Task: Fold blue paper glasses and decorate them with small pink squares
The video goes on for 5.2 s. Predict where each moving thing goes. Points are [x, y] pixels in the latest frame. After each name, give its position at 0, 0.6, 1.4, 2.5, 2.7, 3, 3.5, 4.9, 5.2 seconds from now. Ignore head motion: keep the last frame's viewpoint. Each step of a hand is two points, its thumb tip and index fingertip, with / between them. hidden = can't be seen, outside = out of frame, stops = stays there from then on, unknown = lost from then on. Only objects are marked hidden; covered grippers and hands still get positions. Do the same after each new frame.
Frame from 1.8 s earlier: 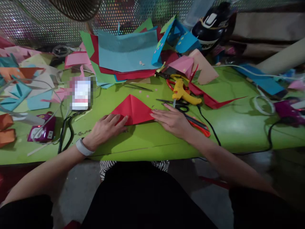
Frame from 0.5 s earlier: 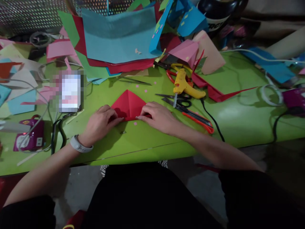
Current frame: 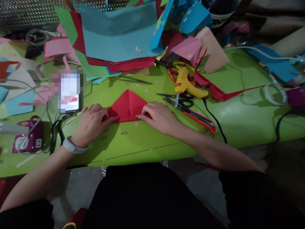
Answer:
left hand: [118, 119]/[105, 121] [137, 144]/[134, 115] [137, 144]/[133, 115] [134, 137]/[133, 112] [135, 137]/[134, 113] [136, 137]/[132, 114] [124, 116]/[119, 117] [128, 124]/[141, 116] [127, 123]/[139, 116]
right hand: [138, 115]/[143, 118] [138, 116]/[142, 117] [140, 116]/[144, 118] [148, 115]/[151, 117] [147, 115]/[151, 116] [137, 119]/[135, 115] [138, 117]/[142, 118] [139, 116]/[144, 117] [147, 114]/[152, 116]

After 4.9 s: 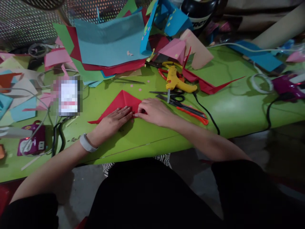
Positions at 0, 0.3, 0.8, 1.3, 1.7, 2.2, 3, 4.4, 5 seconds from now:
left hand: [125, 122]/[136, 114] [124, 122]/[135, 114] [123, 122]/[134, 114] [119, 120]/[134, 114] [122, 122]/[135, 115] [123, 124]/[133, 117] [88, 127]/[96, 110] [133, 143]/[127, 116] [132, 142]/[127, 115]
right hand: [135, 114]/[140, 115] [142, 112]/[147, 113] [133, 128]/[134, 106] [136, 138]/[140, 111] [143, 131]/[151, 106] [134, 140]/[134, 112] [132, 139]/[133, 111] [126, 120]/[133, 123] [159, 116]/[168, 119]

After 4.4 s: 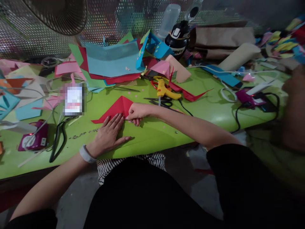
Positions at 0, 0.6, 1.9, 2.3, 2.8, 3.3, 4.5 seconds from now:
left hand: [131, 140]/[126, 117] [130, 139]/[126, 116] [131, 119]/[123, 127] [122, 124]/[113, 130] [94, 123]/[85, 134] [110, 125]/[115, 122] [111, 116]/[111, 118]
right hand: [125, 121]/[131, 123] [153, 118]/[161, 119] [132, 120]/[140, 121] [132, 120]/[140, 121] [131, 121]/[140, 121] [135, 118]/[134, 118] [132, 112]/[133, 114]

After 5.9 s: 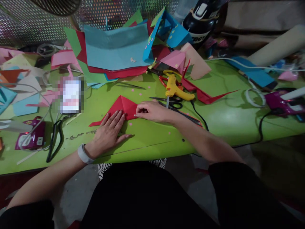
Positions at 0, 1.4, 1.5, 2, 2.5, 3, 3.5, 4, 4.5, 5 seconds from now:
left hand: [130, 137]/[126, 114] [129, 137]/[127, 113] [129, 137]/[127, 114] [131, 139]/[126, 117] [125, 141]/[120, 117] [105, 146]/[98, 121] [137, 140]/[128, 115] [132, 145]/[123, 117] stops
right hand: [135, 115]/[137, 117] [125, 138]/[125, 114] [126, 139]/[126, 115] [127, 143]/[126, 119] [133, 140]/[132, 115] [145, 135]/[147, 111] [145, 134]/[147, 112] [124, 123]/[131, 125] [130, 123]/[140, 124] [153, 115]/[161, 118]

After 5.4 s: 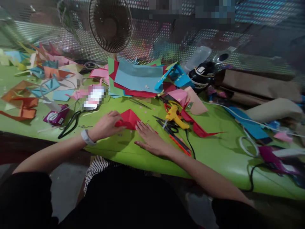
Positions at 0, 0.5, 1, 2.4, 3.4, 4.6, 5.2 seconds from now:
red folded paper triangle: [129, 120] [130, 122] [126, 124] [136, 128] [142, 131] [121, 112] [124, 112]
left hand: [128, 129]/[124, 122] [129, 133]/[120, 131] [111, 132]/[101, 133] [135, 121]/[132, 122] [140, 130]/[138, 130] [109, 117]/[107, 120] [116, 117]/[114, 115]
right hand: [133, 144]/[134, 127] [133, 145]/[135, 128] [134, 146]/[134, 129] [142, 112]/[142, 114] [144, 106]/[146, 109] [184, 127]/[182, 127] [180, 130]/[177, 127]

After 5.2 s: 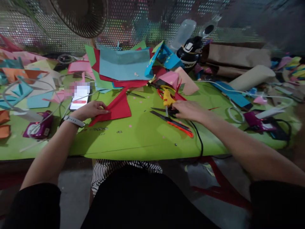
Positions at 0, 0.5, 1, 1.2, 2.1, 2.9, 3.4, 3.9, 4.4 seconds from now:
black scissors: [168, 111] [183, 114] [169, 123] [151, 124] [139, 125] stops
left hand: [110, 115]/[107, 113] [107, 112]/[108, 107] [111, 110]/[111, 109] [109, 109]/[110, 105] stops
right hand: [177, 114]/[173, 111] [189, 120]/[187, 115] [168, 125]/[170, 125] [154, 130]/[157, 133] [137, 133]/[144, 132] stops

